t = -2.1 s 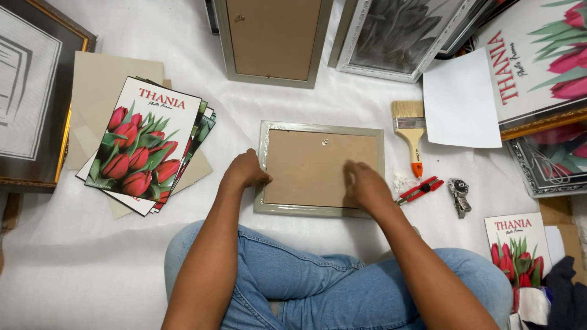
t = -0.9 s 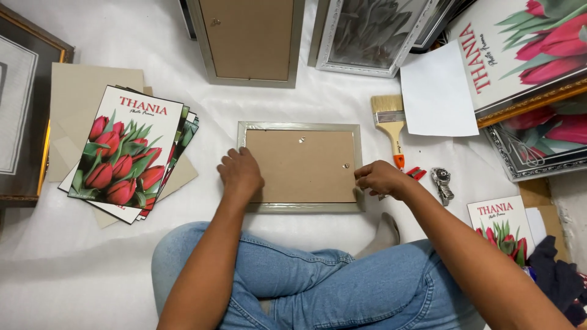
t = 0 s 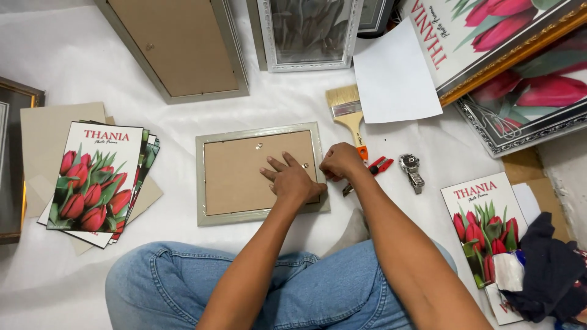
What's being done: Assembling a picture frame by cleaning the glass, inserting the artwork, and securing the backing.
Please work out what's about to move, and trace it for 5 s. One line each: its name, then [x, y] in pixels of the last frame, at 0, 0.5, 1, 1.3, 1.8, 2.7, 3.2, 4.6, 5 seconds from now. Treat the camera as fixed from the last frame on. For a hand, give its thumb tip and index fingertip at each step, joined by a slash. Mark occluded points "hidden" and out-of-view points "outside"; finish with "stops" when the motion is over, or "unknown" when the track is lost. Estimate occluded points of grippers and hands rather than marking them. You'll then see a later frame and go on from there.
brown backing board with metal hangers: [260, 172] [260, 172] [260, 172] [259, 172] [261, 173] [233, 146] [218, 143] [254, 170] [253, 170]
left hand: [324, 188]/[283, 156] [328, 183]/[285, 154] [327, 183]/[284, 154] [327, 184]/[284, 155] [220, 184]/[195, 165] [182, 161]/[182, 150] [167, 164]/[164, 154] [208, 179]/[208, 170] [209, 182]/[209, 173]
right hand: [325, 167]/[326, 169] [322, 171]/[325, 171] [315, 168]/[327, 169] [304, 163]/[318, 168] [305, 163]/[316, 168] [301, 134]/[308, 125] [314, 171]/[304, 172] [321, 149]/[310, 133] [315, 161]/[322, 135]

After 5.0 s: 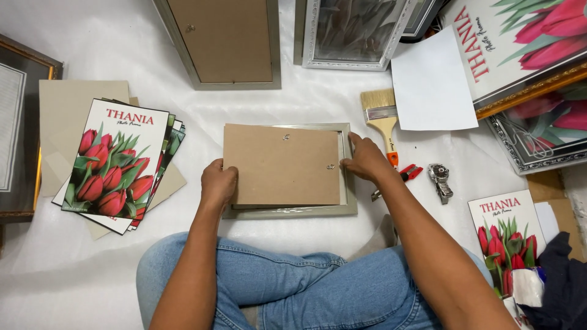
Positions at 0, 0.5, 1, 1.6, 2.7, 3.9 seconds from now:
left hand: [233, 174]/[232, 165] [238, 178]/[237, 173] [238, 178]/[230, 167] [226, 186]/[233, 174] [223, 178]/[223, 177] [234, 173]/[224, 170]
right hand: [344, 162]/[352, 135] [339, 164]/[352, 137] [338, 167]/[349, 143] [339, 167]/[349, 143] [234, 197]/[254, 162] [214, 199]/[246, 154]

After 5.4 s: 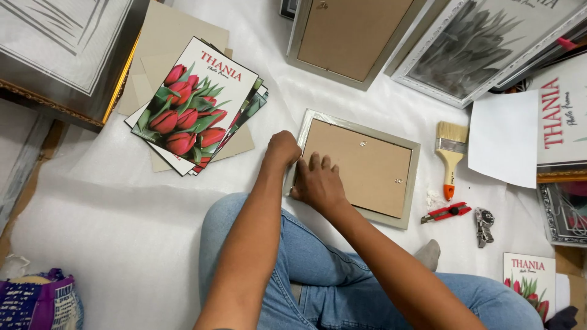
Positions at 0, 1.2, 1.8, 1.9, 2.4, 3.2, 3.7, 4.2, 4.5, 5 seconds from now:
brown backing board with metal hangers: [355, 169] [355, 169] [356, 160] [350, 151] [377, 150] [367, 175] [362, 175] [405, 151] [371, 166] [361, 167]
left hand: [291, 151]/[288, 149] [302, 160]/[295, 159] [309, 145]/[308, 142] [302, 132]/[300, 132] [318, 134]/[319, 131] [297, 158]/[283, 152] [301, 153]/[284, 151] [349, 242]/[357, 199] [349, 248]/[355, 208] [352, 235]/[359, 208]
right hand: [290, 190]/[302, 159] [415, 189]/[410, 180] [413, 188]/[416, 195] [408, 188]/[416, 193] [468, 140]/[447, 148] [418, 165]/[421, 162] [410, 163]/[412, 161] [467, 155]/[462, 151] [426, 155]/[423, 151] [399, 161]/[414, 150]

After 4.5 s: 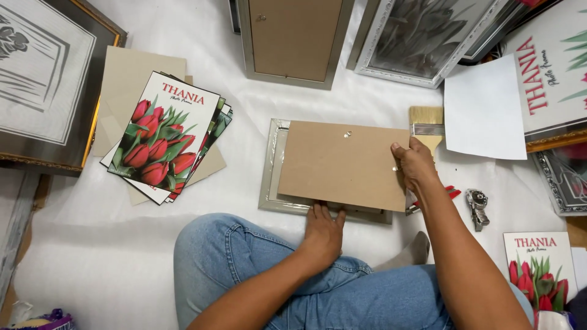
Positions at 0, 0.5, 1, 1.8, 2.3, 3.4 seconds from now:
brown backing board with metal hangers: [345, 165] [334, 168] [332, 169] [329, 171] stops
left hand: [339, 250]/[339, 209] [338, 237]/[342, 208] [342, 238]/[343, 207] [279, 171]/[268, 164] [276, 173]/[266, 159] [303, 168]/[281, 144]
right hand: [396, 145]/[395, 140] [369, 156]/[385, 141] [364, 163]/[392, 143] [360, 172]/[385, 157] [364, 173]/[386, 154] [412, 183]/[410, 178]

